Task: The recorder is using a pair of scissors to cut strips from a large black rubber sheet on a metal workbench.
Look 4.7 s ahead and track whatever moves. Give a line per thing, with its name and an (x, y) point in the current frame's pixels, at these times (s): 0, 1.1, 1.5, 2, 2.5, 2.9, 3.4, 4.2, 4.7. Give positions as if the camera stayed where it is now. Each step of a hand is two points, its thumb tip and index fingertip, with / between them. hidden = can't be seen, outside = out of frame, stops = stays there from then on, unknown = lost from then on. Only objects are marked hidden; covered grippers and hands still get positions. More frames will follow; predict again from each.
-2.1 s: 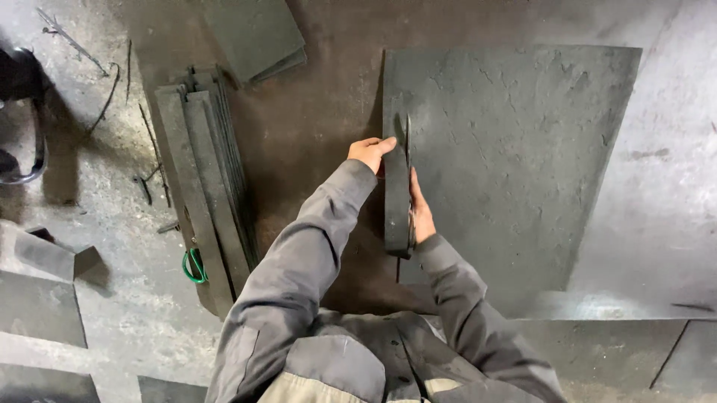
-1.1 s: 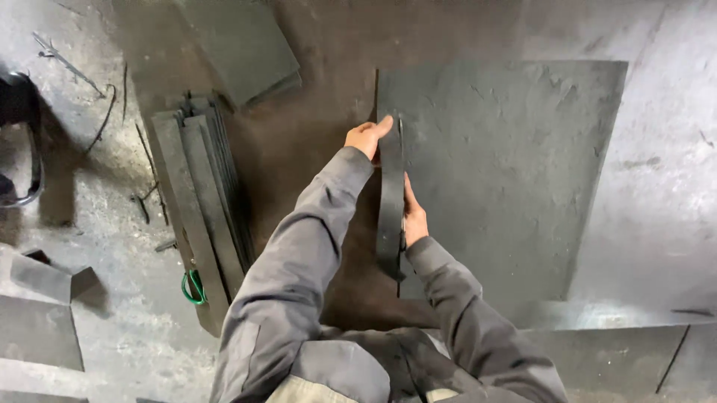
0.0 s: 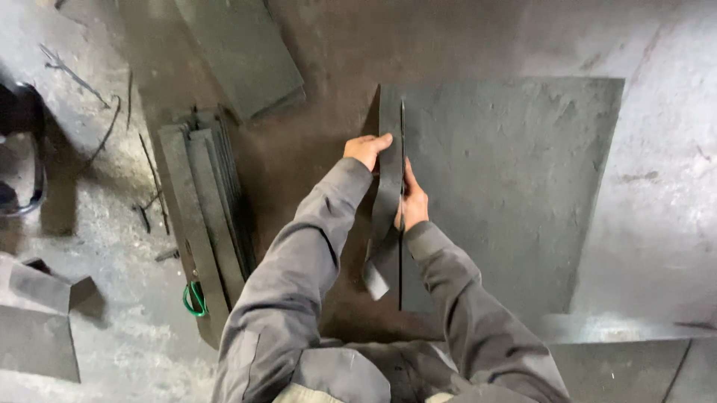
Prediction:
large black-handled metal scissors: (403, 170) (458, 193) (447, 252) (384, 333) (213, 316) (213, 316) (213, 316) (213, 316) (278, 277)
large black rubber sheet: (501, 196) (347, 205) stops
long black rubber strip: (388, 196) (388, 210) (348, 315) (343, 335) (261, 261) (206, 216) (208, 211) (183, 220) (167, 197)
left hand: (389, 138)/(390, 144) (374, 189)/(374, 188) (341, 339)/(344, 322) (307, 387)/(311, 366) (280, 327)/(279, 315) (254, 315)/(252, 303) (248, 313)/(244, 306) (212, 310)/(205, 301) (242, 279)/(243, 274)
right hand: (391, 184)/(407, 158) (432, 212)/(460, 193) (424, 275)/(445, 249) (359, 335)/(359, 331) (157, 323)/(182, 345) (135, 207)/(145, 211) (164, 169)/(175, 172) (342, 226)/(361, 204) (370, 234)/(396, 217)

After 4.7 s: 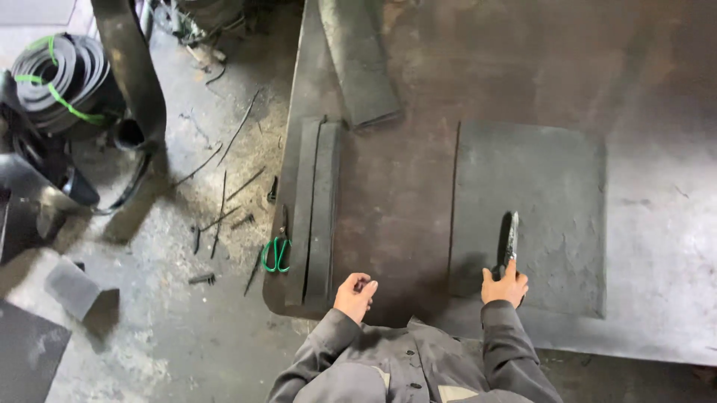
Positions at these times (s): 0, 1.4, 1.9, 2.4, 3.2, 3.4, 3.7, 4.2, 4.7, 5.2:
large black-handled metal scissors: (510, 249) (680, 340) (679, 367) (677, 399) (566, 329) (574, 320) (578, 315) (564, 311) (565, 307) (544, 307)
large black rubber sheet: (529, 218) (529, 218) (529, 218) (529, 218) (614, 249) (613, 251) (619, 250) (608, 251) stops
right hand: (484, 271)/(515, 258) (573, 304)/(559, 302) unknown

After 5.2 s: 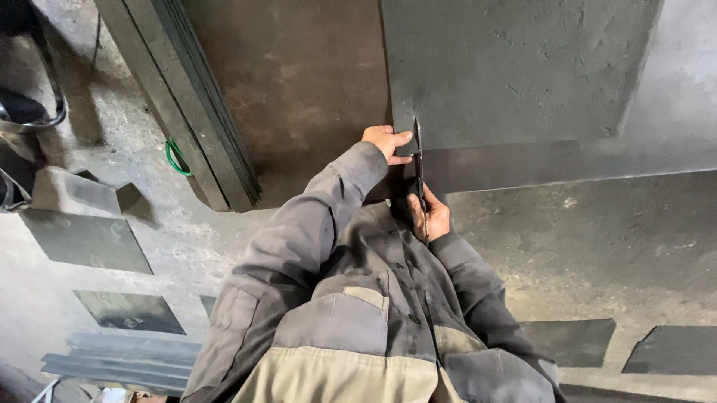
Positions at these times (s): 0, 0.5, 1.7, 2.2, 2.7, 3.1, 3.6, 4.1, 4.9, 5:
large black-handled metal scissors: (420, 177) (421, 170) (413, 183) (417, 172) (412, 168) (410, 167) (410, 176) (416, 151) (421, 152) (425, 150)
large black rubber sheet: (510, 62) (507, 64) (498, 48) (500, 52) (492, 61) (493, 62) (488, 64) (498, 63) (506, 56) (511, 56)
long black rubber strip: hidden hidden (400, 157) (404, 164) (403, 171) (401, 173) (399, 171) (410, 173) (411, 167) (417, 165)
left hand: (409, 134)/(409, 132) (406, 133)/(406, 133) (397, 126)/(395, 131) (398, 134)/(398, 139) (396, 147)/(398, 150) (395, 150)/(398, 154) (393, 137)/(390, 139) (403, 144)/(407, 150) (405, 119)/(406, 124) (409, 122)/(407, 124)
right hand: (410, 198)/(417, 181) (415, 192)/(425, 165) (404, 197)/(418, 171) (405, 194)/(418, 164) (405, 190)/(414, 160) (401, 189)/(412, 162) (403, 201)/(415, 171) (403, 179)/(414, 147) (403, 188)/(422, 154) (406, 180)/(424, 144)

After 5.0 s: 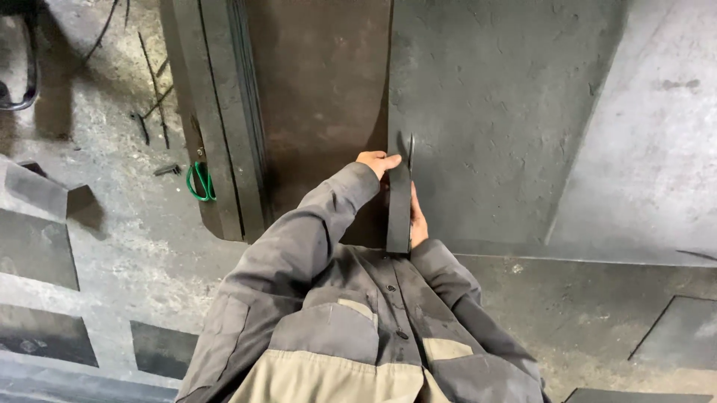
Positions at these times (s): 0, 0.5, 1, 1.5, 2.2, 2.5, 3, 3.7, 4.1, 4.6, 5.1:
large black-handled metal scissors: (411, 185) (410, 169) (410, 172) (423, 146) (414, 153) (422, 145) (425, 126) (419, 132) (425, 106) (420, 104) (423, 96)
large black rubber sheet: (493, 114) (495, 108) (502, 110) (511, 111) (514, 103) (514, 111) (522, 95) (516, 120) (527, 111) (527, 111) (516, 135)
long black rubber strip: (399, 196) (399, 189) (397, 177) (410, 166) (402, 155) (408, 149) (411, 140) (404, 135) (408, 129) (403, 128) (402, 134)
left hand: (397, 155)/(393, 156) (399, 157)/(400, 162) (401, 136)/(398, 138) (411, 130)/(413, 136) (408, 115)/(405, 121) (407, 99)/(407, 110) (409, 102)/(409, 112) (403, 74)/(403, 83) (406, 78)/(408, 87) (405, 73)/(406, 82) (404, 84)/(404, 91)
right hand: (391, 210)/(410, 179) (394, 191)/(411, 160) (395, 189)/(413, 164) (405, 167)/(422, 139) (404, 165)/(422, 139) (402, 164)/(425, 132) (409, 138)/(422, 112) (406, 147)/(426, 117) (406, 122)/(424, 91) (406, 123)/(426, 94) (416, 109)/(426, 82)

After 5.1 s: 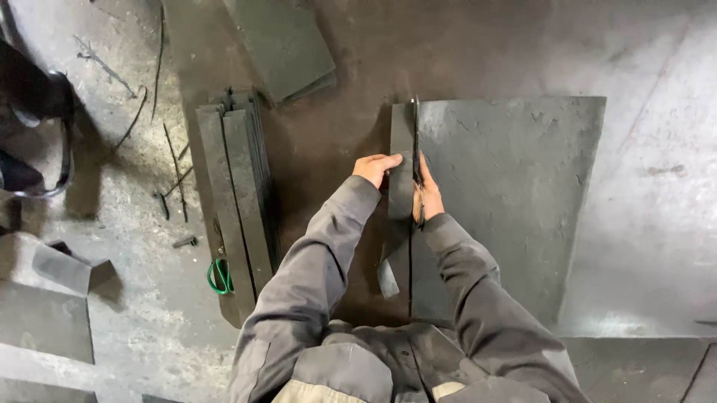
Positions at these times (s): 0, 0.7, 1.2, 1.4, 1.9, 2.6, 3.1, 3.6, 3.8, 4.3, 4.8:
large black-handled metal scissors: (417, 163) (431, 157) (445, 253) (428, 253) (428, 253) (428, 253) (428, 253) (428, 253) (428, 253) (446, 215) (455, 204)
large black rubber sheet: (500, 213) (421, 182) stops
long black rubber strip: (400, 199) (393, 199) (393, 243) (409, 247) (351, 243) (201, 200) (219, 204) (209, 219) (267, 117) stops
left hand: (397, 156)/(398, 161) (391, 158)/(400, 162) (358, 289)/(361, 263) (344, 316)/(347, 289) (299, 328)/(299, 313) (259, 282)/(249, 269) (260, 287)/(256, 278) (257, 301)/(250, 293) (252, 306)/(240, 298) (265, 272)/(257, 259) (355, 259)/(358, 252)
right hand: (410, 176)/(418, 151) (423, 182)/(436, 160) (438, 256)/(456, 226) (382, 289)/(371, 252) (216, 357)/(218, 340) (115, 209)/(129, 211) (176, 163)/(189, 167) (226, 151)/(231, 126) (263, 165)/(272, 139) (436, 234)/(469, 219) (449, 225)/(474, 195)

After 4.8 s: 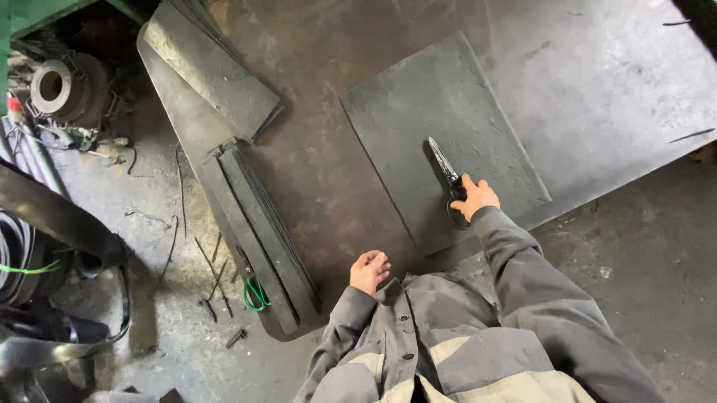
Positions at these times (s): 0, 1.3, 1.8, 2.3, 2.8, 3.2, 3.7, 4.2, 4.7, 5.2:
large black-handled metal scissors: (450, 179) (465, 216) (456, 193) (456, 188) (452, 191) (450, 201) (447, 179) (441, 182) (446, 187) (438, 174)
large black rubber sheet: (443, 143) (482, 97) (483, 89) (479, 89) (480, 90) (480, 91) (475, 89) stops
left hand: (380, 254)/(381, 251) (428, 173)/(430, 177) (429, 170)/(431, 174) (427, 171)/(428, 176) (427, 174)/(429, 177) (429, 175)/(430, 178) (425, 174)/(427, 178) (424, 179)/(425, 183) (422, 168)/(423, 173) (420, 176)/(422, 182)
right hand: (452, 204)/(464, 174) (471, 233)/(467, 227) (458, 209)/(452, 202) (457, 203)/(450, 196) (453, 208)/(447, 200) (446, 218)/(446, 209) (445, 198)/(446, 178) (438, 201)/(439, 179) (440, 208)/(441, 185) (433, 193)/(434, 173)

